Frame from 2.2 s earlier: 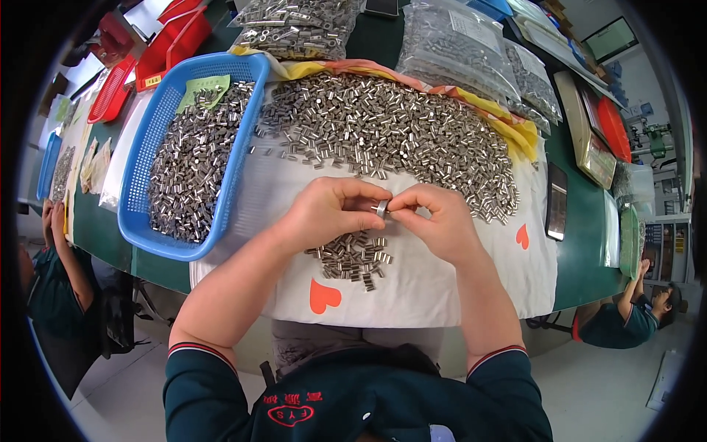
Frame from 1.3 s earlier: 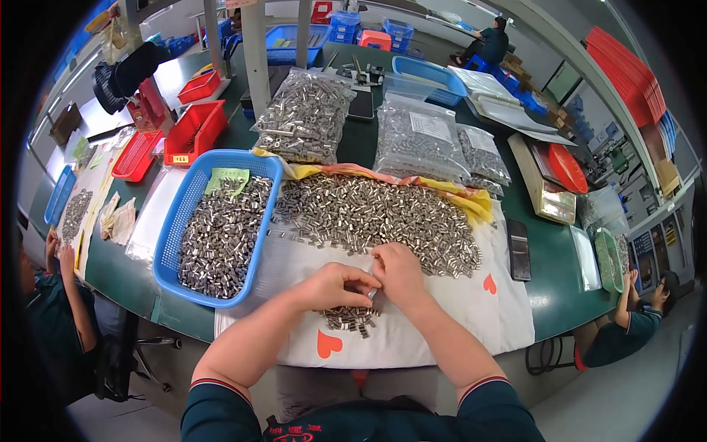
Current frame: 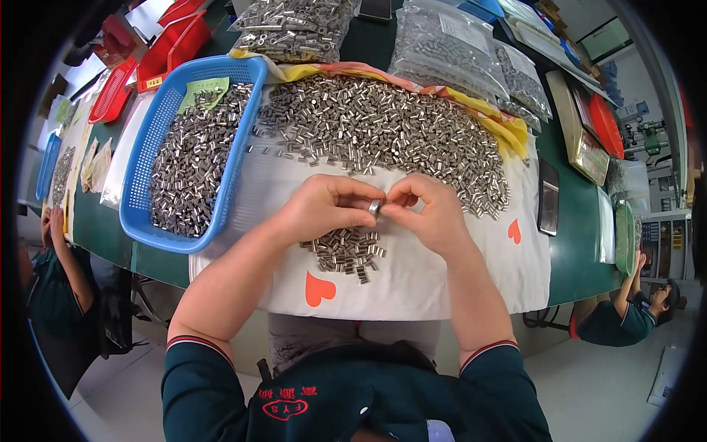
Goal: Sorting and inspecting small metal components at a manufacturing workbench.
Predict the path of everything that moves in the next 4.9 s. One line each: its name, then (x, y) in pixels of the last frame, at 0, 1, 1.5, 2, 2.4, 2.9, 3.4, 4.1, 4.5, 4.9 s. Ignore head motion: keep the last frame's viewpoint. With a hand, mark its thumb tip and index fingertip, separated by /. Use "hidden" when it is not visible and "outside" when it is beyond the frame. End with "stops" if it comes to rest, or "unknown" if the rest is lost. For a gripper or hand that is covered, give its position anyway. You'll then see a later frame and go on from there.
round metal ring gauge: (374, 208) (372, 195) (372, 197) (378, 228) (371, 203) (373, 198) (372, 199) (352, 178) (353, 168) (356, 182)
left hand: (372, 219)/(381, 197) (370, 208)/(378, 184) (372, 209)/(378, 185) (373, 242)/(384, 219) (368, 219)/(379, 193) (369, 214)/(378, 186) (369, 213)/(376, 188) (348, 195)/(358, 164) (351, 182)/(358, 155) (353, 183)/(363, 158)
right hand: (392, 208)/(393, 198) (389, 204)/(388, 196) (387, 206)/(388, 200) (419, 183)/(421, 176) (414, 185)/(413, 181) (388, 205)/(388, 198) (387, 206)/(388, 200) (373, 216)/(369, 206) (337, 276)/(323, 240) (430, 272)/(434, 245)

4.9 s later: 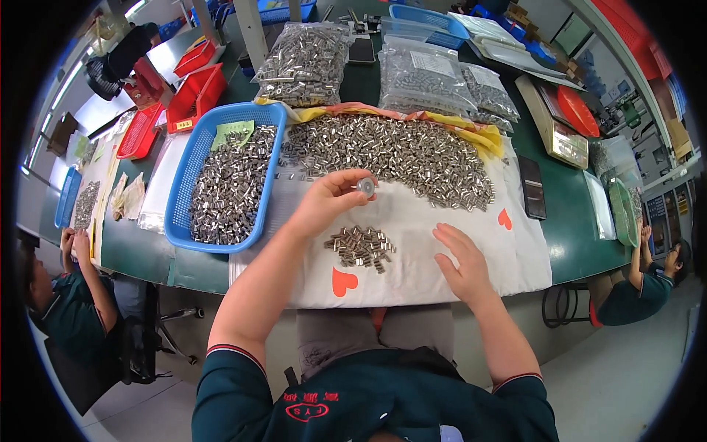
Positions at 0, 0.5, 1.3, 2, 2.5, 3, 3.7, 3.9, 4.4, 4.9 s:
round metal ring gauge: (366, 187) (325, 195) (380, 224) (354, 223) (392, 234) (423, 242) (435, 242) stops
left hand: (363, 194)/(369, 175) (307, 196)/(311, 178) (358, 211)/(368, 199) (343, 218)/(351, 208) (335, 213)/(346, 208) (360, 232)/(361, 226) (332, 246)/(329, 238) (335, 246)/(326, 233) (349, 252)/(338, 237) (337, 210)/(358, 231)
right hand: (436, 259)/(435, 235) (436, 261)/(436, 246) (378, 228)/(377, 213) (358, 232)/(356, 215) (371, 217)/(373, 196) (415, 248)/(416, 221) (369, 262)/(353, 237) (364, 261)/(353, 237) (373, 255)/(367, 242) (372, 246)/(371, 242)

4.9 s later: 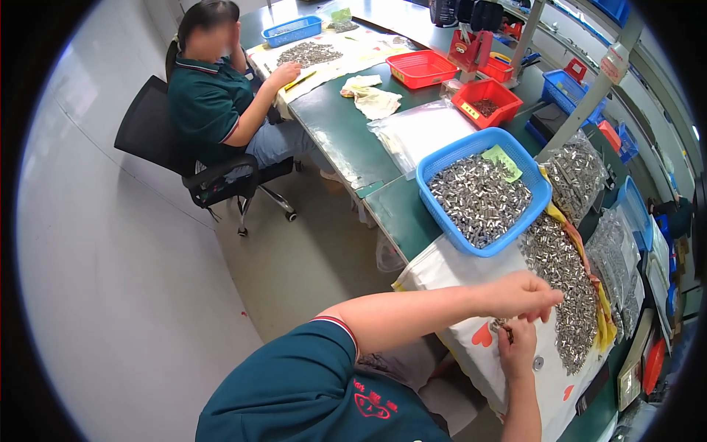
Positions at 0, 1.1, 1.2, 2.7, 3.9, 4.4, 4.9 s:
handful of small metal sleeves: (503, 327) (502, 329) (502, 329) (502, 329) (486, 312) (495, 315) (498, 319)
left hand: (555, 299)/(540, 318) (489, 312)/(486, 308) (488, 313)/(484, 311) (427, 360)/(423, 369) (451, 349)/(458, 357) (469, 353)/(475, 367) (482, 365)/(487, 377)
right hand: (502, 328)/(506, 325) (515, 264)/(520, 269) (514, 228)/(521, 233) (579, 394)/(584, 394) (482, 333)/(494, 327) (485, 337)/(500, 326) (499, 349)/(503, 343)

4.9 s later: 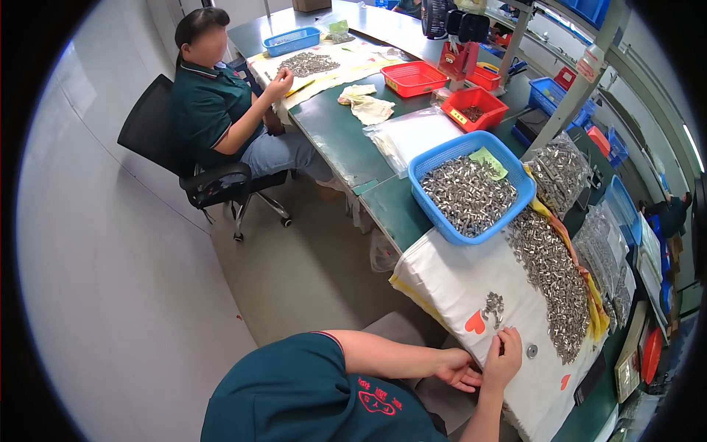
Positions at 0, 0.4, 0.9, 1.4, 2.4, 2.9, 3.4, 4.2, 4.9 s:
handful of small metal sleeves: (495, 311) (498, 317) (497, 310) (498, 321) (501, 345) (501, 345) (501, 345) (501, 345) (474, 371)

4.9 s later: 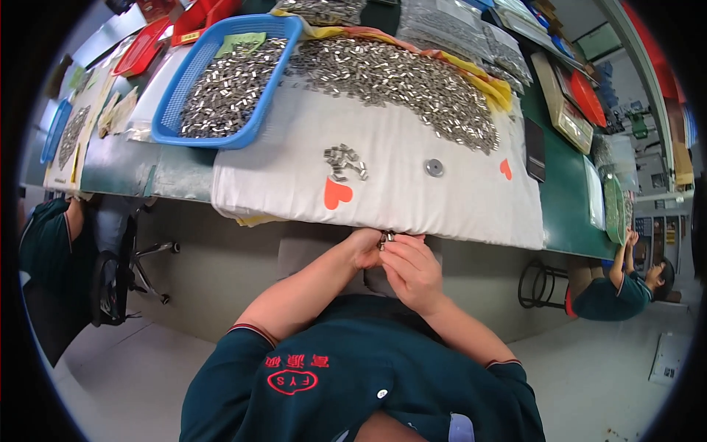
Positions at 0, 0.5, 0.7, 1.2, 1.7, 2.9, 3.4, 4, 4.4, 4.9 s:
handful of small metal sleeves: (387, 238) (357, 242) (359, 242) (371, 235) (366, 235) hidden (375, 240) (313, 245) (231, 72) (246, 54)
left hand: (388, 218)/(412, 227) (365, 225)/(379, 229) (375, 220)/(380, 225) (383, 211)/(395, 219) (372, 214)/(387, 224) (377, 220)/(395, 225) (378, 214)/(398, 221) (317, 218)/(323, 224) (223, 53)/(234, 48) (257, 54)/(259, 46)
right hand: (389, 263)/(386, 252) (329, 170)/(326, 152) (342, 173)/(340, 160) (372, 187)/(370, 178) (369, 191)/(366, 182) (367, 242)/(366, 230) (396, 246)/(391, 229) (435, 211)/(429, 201) (449, 199)/(443, 187) (446, 197)/(442, 186)

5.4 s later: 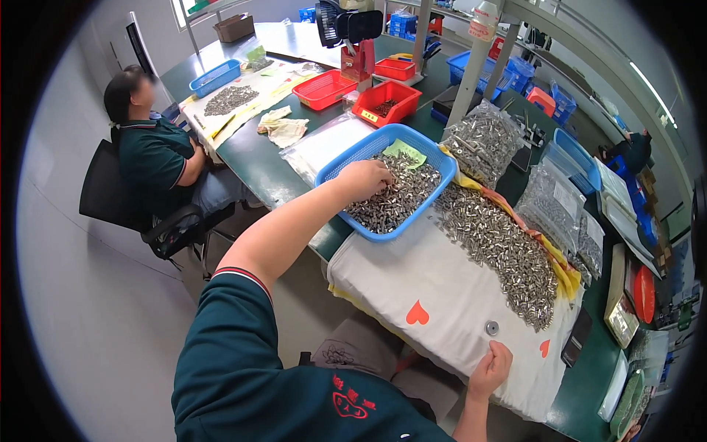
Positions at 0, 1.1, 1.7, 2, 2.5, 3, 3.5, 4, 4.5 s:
round metal ring gauge: (492, 328) (479, 319) (466, 325) (462, 319) (471, 320) (470, 317) hidden hidden hidden
left hand: (385, 185)/(389, 183) (486, 306)/(490, 316) (466, 320)/(476, 319) (463, 317)/(474, 316) (474, 313)/(481, 315) (476, 308)/(480, 313) (486, 368)/(490, 365) (497, 376)/(495, 371) (507, 366)/(506, 364)
right hand: (491, 354)/(491, 345) (477, 327)/(492, 306) (493, 283)/(507, 252) (490, 249)/(506, 225) (534, 296)/(552, 293) (516, 264)/(537, 259) (512, 334)/(509, 332) (493, 288)/(496, 274) (516, 252)/(521, 242)

